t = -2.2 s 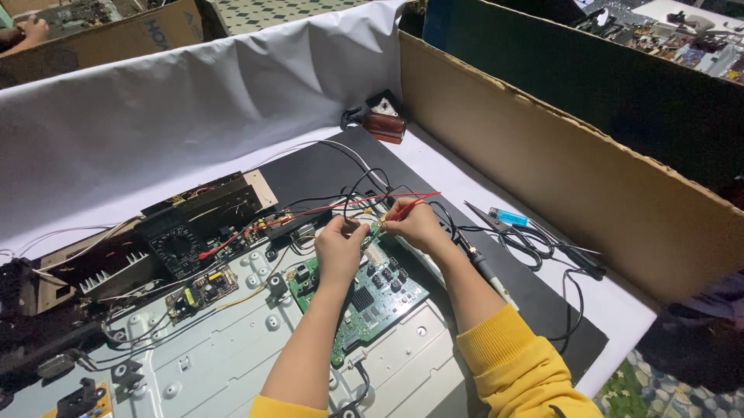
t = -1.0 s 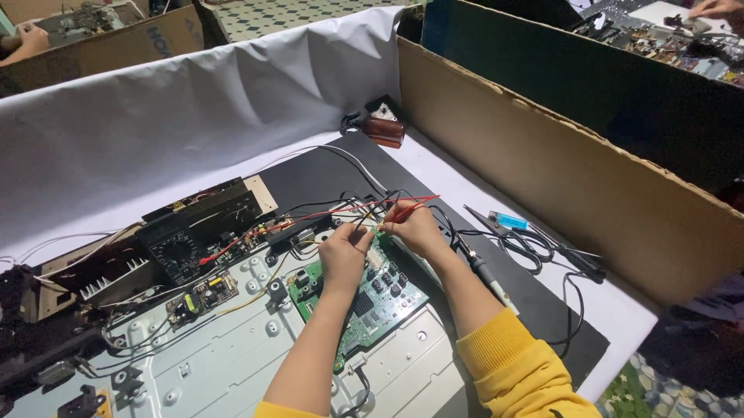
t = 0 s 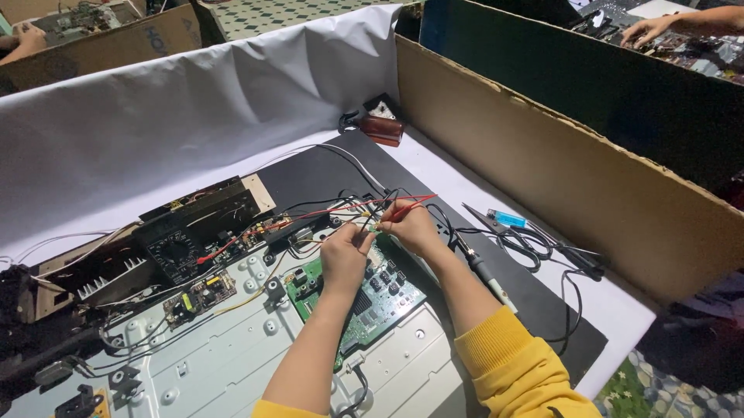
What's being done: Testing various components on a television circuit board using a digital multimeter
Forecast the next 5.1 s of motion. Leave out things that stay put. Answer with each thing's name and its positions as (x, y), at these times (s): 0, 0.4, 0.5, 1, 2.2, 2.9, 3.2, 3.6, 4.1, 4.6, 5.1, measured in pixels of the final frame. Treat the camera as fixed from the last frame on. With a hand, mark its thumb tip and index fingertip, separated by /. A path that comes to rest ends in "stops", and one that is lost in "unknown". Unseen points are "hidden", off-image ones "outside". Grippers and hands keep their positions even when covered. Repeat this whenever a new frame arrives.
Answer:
black multimeter probe: (362, 230) (361, 229) (359, 230) (359, 230) (359, 230) (358, 230) (347, 232) (338, 230) (348, 230) (349, 230) (333, 227)
left hand: (375, 237)/(367, 237) (374, 237)/(366, 237) (373, 237)/(366, 237) (372, 237)/(365, 236) (374, 237)/(366, 236) (373, 238)/(365, 236) (367, 233)/(361, 228) (355, 227)/(346, 221) (365, 230)/(358, 228) (364, 230)/(356, 228) (349, 228)/(345, 222)

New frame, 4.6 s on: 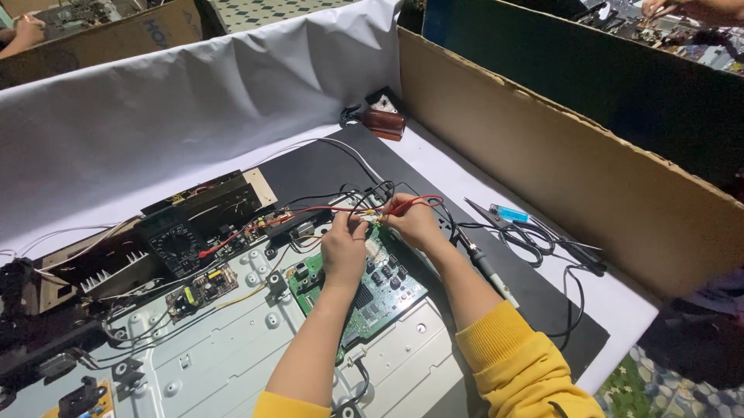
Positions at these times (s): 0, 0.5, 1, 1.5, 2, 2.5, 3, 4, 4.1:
black multimeter probe: (350, 224) (335, 221) (341, 222) (342, 223) (330, 222) (339, 223) stops
left hand: (366, 225)/(358, 222) (350, 222)/(347, 216) (354, 226)/(352, 224) (355, 227)/(352, 224) (351, 222)/(347, 221) (355, 223)/(352, 222) (356, 224)/(352, 223) stops

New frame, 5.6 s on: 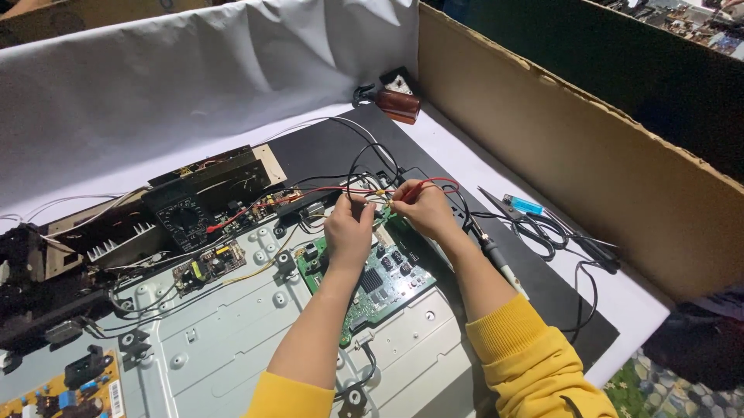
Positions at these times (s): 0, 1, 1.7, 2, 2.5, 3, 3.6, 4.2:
red multimeter probe: (410, 194) (408, 194) (407, 195) (407, 195) (412, 191) (418, 180) (409, 189) (406, 191)
right hand: (393, 207)/(390, 200) (390, 208)/(388, 202) (388, 208)/(387, 202) (388, 209)/(386, 204) (390, 201)/(389, 197) (405, 192)/(407, 181) (393, 206)/(396, 198) (392, 207)/(395, 199)

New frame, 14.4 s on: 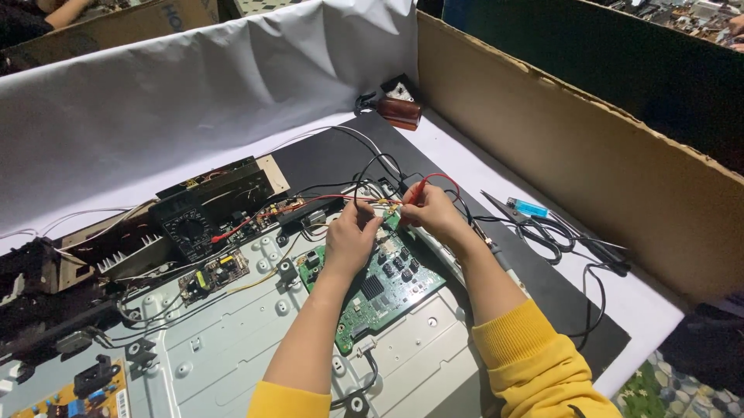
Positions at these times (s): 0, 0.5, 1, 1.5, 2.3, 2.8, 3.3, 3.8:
black multimeter probe: (358, 215) (358, 215) (361, 215) (363, 216) (358, 216) (371, 221) (383, 229) (379, 228)
left hand: (378, 221)/(372, 215) (377, 220)/(372, 213) (380, 221)/(374, 216) (381, 222)/(375, 217) (382, 220)/(373, 215) (391, 228)/(381, 224) (401, 232)/(390, 234) (398, 229)/(387, 230)

